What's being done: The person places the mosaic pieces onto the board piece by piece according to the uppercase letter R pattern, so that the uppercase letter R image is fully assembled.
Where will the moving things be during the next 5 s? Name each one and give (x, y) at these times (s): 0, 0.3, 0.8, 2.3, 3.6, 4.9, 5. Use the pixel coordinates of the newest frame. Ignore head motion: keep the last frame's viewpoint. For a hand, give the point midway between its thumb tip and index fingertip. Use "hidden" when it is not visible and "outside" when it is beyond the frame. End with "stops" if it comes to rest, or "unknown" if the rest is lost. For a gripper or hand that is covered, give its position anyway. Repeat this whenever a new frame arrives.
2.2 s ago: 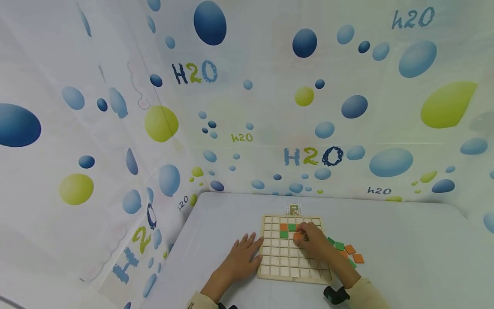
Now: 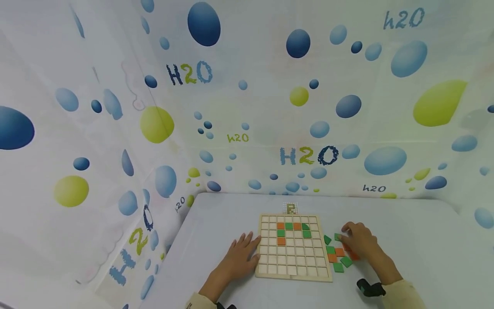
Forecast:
green square tile: (338, 237) (339, 236) (338, 232) (312, 228) (290, 240) stops
right hand: (335, 235) (334, 235) (330, 233) (301, 232) (284, 243) (339, 240) unknown

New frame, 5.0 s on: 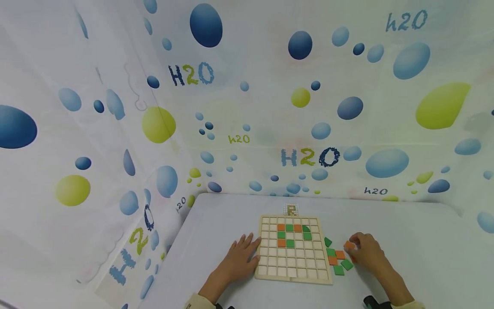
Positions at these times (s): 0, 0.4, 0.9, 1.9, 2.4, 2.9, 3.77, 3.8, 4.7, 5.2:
orange square tile: (349, 246) (350, 241) (343, 241) (335, 236) (311, 238) (299, 244) stops

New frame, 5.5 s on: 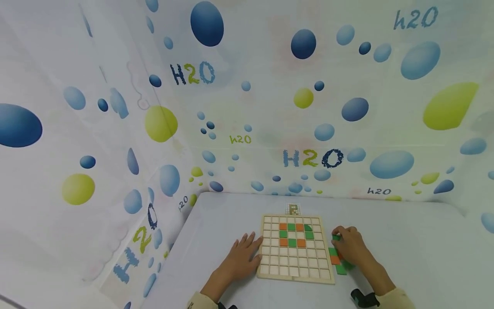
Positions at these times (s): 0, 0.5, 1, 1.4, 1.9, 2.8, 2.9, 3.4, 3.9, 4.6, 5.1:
green quarter-circle tile: (336, 238) (337, 240) (314, 243) (310, 246) stops
green square tile: (348, 265) (348, 265) (348, 265) (348, 265) (348, 265) (348, 265) (348, 263) (354, 257) (353, 263) (314, 248) (286, 251)
right hand: (327, 238) (327, 241) (305, 245) (302, 248) (316, 244) (347, 256) (343, 260) (345, 258) (342, 263) (304, 249) (279, 253)

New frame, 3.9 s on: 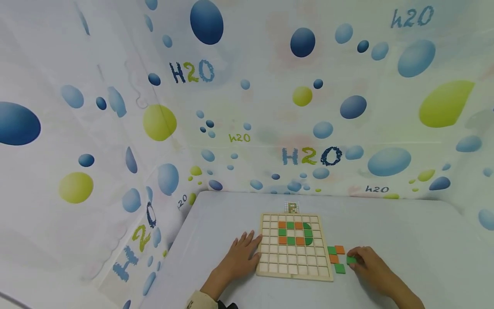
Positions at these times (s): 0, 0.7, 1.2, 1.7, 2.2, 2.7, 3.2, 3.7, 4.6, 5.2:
green square tile: (351, 260) (313, 246) (285, 249) stops
orange square tile: (340, 250) (340, 250) (340, 250) (340, 250) (340, 250) (340, 250) (342, 250) (339, 251) (294, 245) (290, 251)
right hand: (341, 260) (303, 247) (277, 251) (275, 253) (293, 250) (334, 252) (334, 250) (331, 250) (285, 250) (283, 253)

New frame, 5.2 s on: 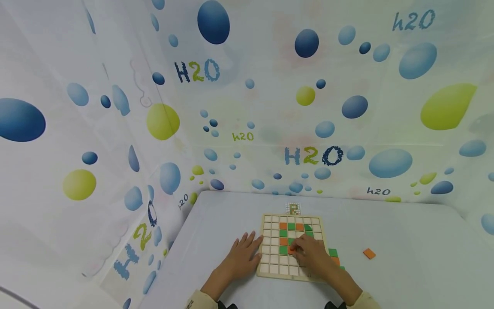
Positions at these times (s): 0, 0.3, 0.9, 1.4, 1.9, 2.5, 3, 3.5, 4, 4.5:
orange square tile: (369, 253) (369, 253) (369, 253) (369, 253) (369, 253) (370, 254) (371, 255) (355, 245) (306, 245) (284, 259)
right hand: (285, 253) (286, 253) (310, 252) (336, 253) (329, 245) (343, 245) (363, 254) (347, 244) (300, 244) (276, 260)

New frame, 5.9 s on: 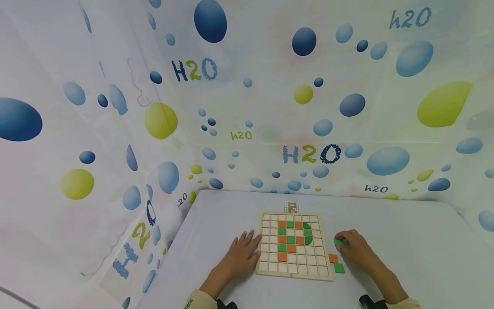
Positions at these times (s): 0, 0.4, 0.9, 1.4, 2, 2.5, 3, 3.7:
green square tile: (338, 243) (337, 246) (318, 249) (307, 256) (301, 259) stops
right hand: (331, 243) (329, 246) (309, 250) (296, 258) (294, 263) (325, 258) (328, 257) (333, 265)

